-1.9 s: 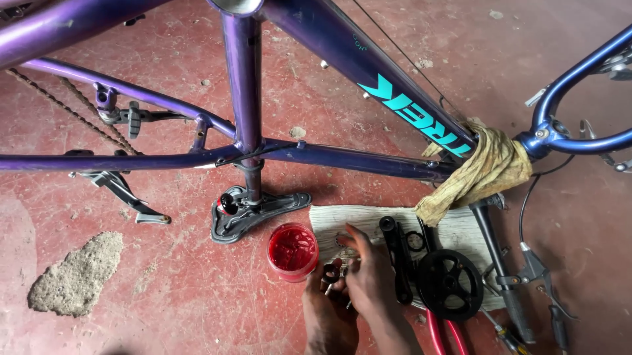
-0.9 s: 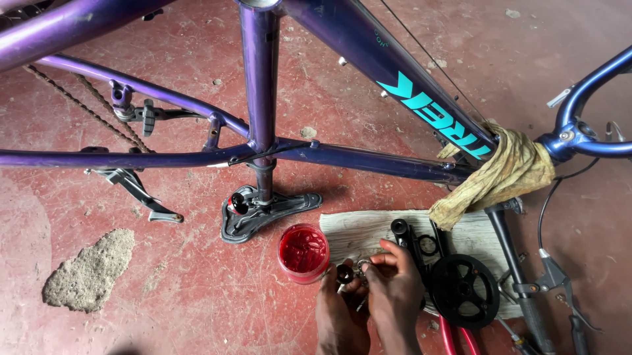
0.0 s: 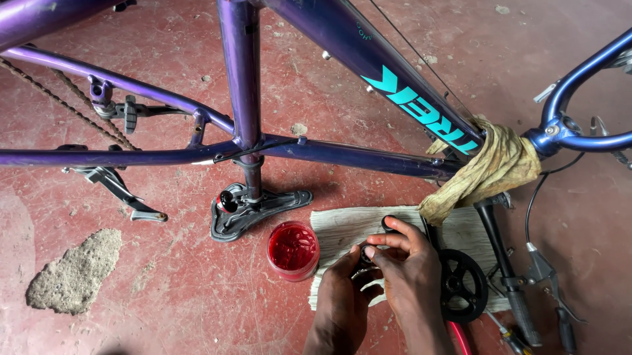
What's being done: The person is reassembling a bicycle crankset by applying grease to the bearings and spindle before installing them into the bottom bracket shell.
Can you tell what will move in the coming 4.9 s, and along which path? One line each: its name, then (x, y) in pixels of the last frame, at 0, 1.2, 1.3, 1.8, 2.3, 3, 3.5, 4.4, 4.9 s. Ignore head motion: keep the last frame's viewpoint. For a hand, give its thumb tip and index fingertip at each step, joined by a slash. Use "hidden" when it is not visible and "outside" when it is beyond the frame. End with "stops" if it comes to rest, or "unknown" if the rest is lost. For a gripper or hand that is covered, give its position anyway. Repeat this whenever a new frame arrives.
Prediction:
left hand: (353, 252)/(373, 250) (359, 256)/(369, 240) (361, 258)/(370, 240) (353, 252)/(367, 236) (351, 252)/(369, 239) (355, 251)/(359, 234) (377, 266)/(366, 233) (379, 271)/(371, 237) (380, 270)/(374, 239)
right hand: (370, 256)/(386, 222) (372, 261)/(380, 233) (371, 259)/(382, 234) (369, 263)/(383, 231) (367, 261)/(388, 231) (398, 247)/(400, 233) (401, 250)/(400, 237) (394, 259)/(397, 243) (394, 261)/(392, 246)

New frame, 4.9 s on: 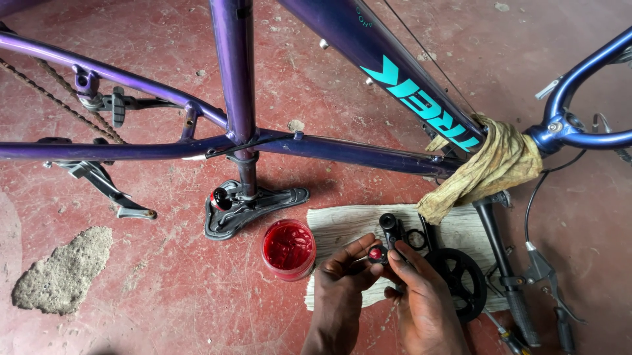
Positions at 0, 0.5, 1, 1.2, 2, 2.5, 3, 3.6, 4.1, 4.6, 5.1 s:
jar of red grease: (288, 249) (288, 249) (288, 249) (291, 250) (292, 224) (300, 227) (320, 222) (334, 220) (331, 229) (333, 225) (320, 229)
black bottom bracket cup: (377, 254) (371, 244) (345, 243) (332, 248) (341, 250) (356, 245) (389, 251) (390, 253) (390, 246) (386, 261) (400, 259)
left hand: (380, 269)/(374, 237) (374, 264)/(367, 231) (247, 290)/(315, 282) (254, 248)/(295, 239) (277, 206)/(302, 206) (282, 213)/(313, 213) (298, 208)/(324, 208) (306, 202)/(339, 208) (299, 213)/(335, 213) (310, 210)/(339, 212) (283, 210)/(319, 209)
right hand: (395, 260)/(393, 245) (393, 252)/(382, 236) (383, 233)/(364, 215) (371, 238)/(354, 215) (383, 238)/(380, 204) (417, 241)/(392, 230) (425, 248)/(431, 234) (443, 229)/(416, 242) (442, 234)/(410, 230) (440, 226)/(412, 242) (447, 233)/(421, 251)

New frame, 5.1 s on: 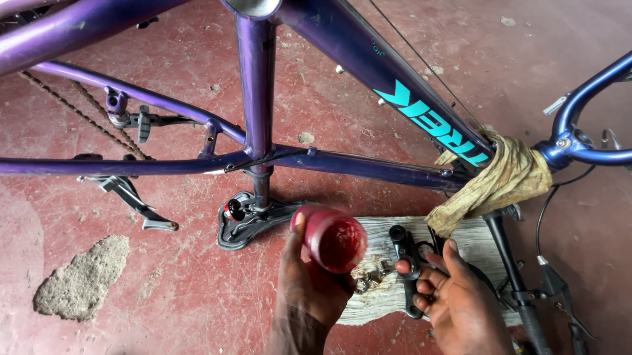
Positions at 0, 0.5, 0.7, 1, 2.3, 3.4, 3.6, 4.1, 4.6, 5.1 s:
jar of red grease: (331, 238) (332, 246) (342, 242) (342, 243) (303, 248) stops
black bottom bracket cup: (409, 267) (416, 276) (407, 268) (394, 256) (385, 257) (354, 244) (359, 245) (237, 231) (253, 233) (249, 235)
left hand: (295, 219)/(329, 218) (294, 228)/(328, 228) (306, 226)/(346, 227) (299, 229)/(343, 229) (387, 271)/(379, 248) (344, 256)/(355, 247) (354, 261)/(361, 237) (227, 241)/(237, 235) (255, 243)/(258, 236) (250, 242)/(257, 235)
right hand: (455, 242)/(430, 259) (452, 236)/(397, 240) (452, 237)/(402, 241) (439, 245)/(411, 245) (405, 263)/(410, 248) (422, 247)/(402, 243) (390, 255)/(396, 230) (341, 270)/(343, 232) (326, 273)/(320, 263) (318, 282)/(311, 270)

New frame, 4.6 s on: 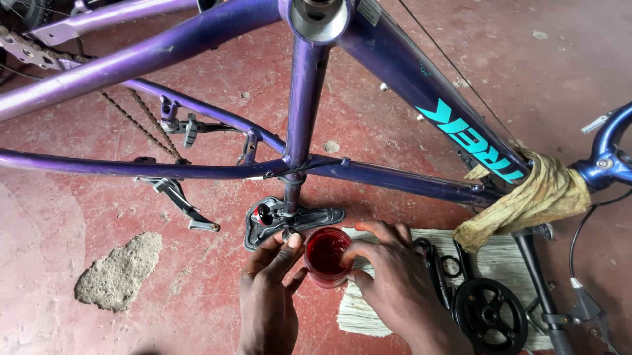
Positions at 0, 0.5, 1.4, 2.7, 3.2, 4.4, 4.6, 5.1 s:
right hand: (358, 278)/(351, 268) (347, 286)/(340, 274) (342, 281)/(337, 268) unknown

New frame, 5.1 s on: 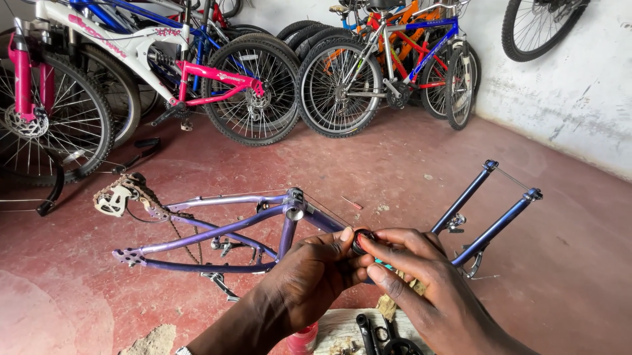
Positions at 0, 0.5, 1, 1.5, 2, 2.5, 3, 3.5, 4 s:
black bottom bracket cup: (363, 242) (373, 246) (367, 238) (364, 235) (358, 236) (359, 232) (358, 236) (358, 238) (344, 249)
left hand: (350, 235)/(365, 239) (356, 248)/(366, 233) (353, 248)/(357, 227) (349, 244)/(349, 224) (345, 243)/(346, 226) (347, 241)/(349, 221) (346, 242)/(346, 222) (344, 242)/(349, 227) (329, 251)/(333, 239)
right hand: (376, 277)/(362, 248) (411, 243)/(374, 248) (398, 252)/(368, 236) (382, 265)/(361, 237) (411, 235)/(355, 246) (382, 258)/(363, 238) (379, 272)/(371, 242) (382, 280)/(368, 239) (365, 281)/(355, 266)

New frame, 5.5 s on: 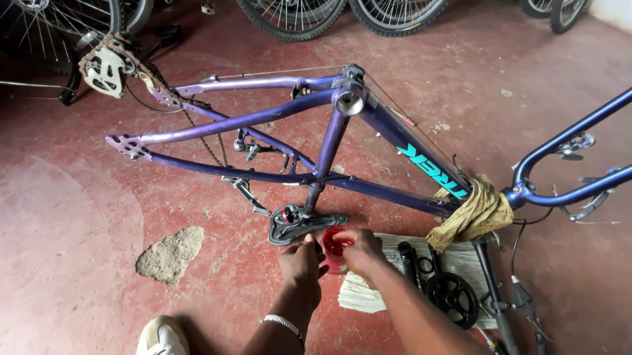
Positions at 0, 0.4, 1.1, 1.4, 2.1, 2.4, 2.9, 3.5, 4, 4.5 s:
jar of red grease: (335, 248) (339, 244) (343, 233) (356, 254) stops
black bottom bracket cup: (319, 250) (320, 252) (323, 241) (342, 220) (358, 214) stops
left hand: (307, 237)/(317, 245) (308, 238)/(317, 242) (311, 235)/(321, 239) (325, 214)/(340, 225) (343, 201)/(362, 221) (343, 205)/(359, 221) (344, 212)/(357, 206) (354, 226)/(351, 204) stops
right hand: (352, 255)/(334, 240) (337, 248)/(366, 233) (341, 239)/(357, 238) (368, 248)/(362, 224) (378, 233)/(363, 221) (378, 234)/(361, 220) (379, 231)/(363, 215) (379, 229)/(366, 211) (372, 233)/(360, 216) (375, 228)/(363, 209)

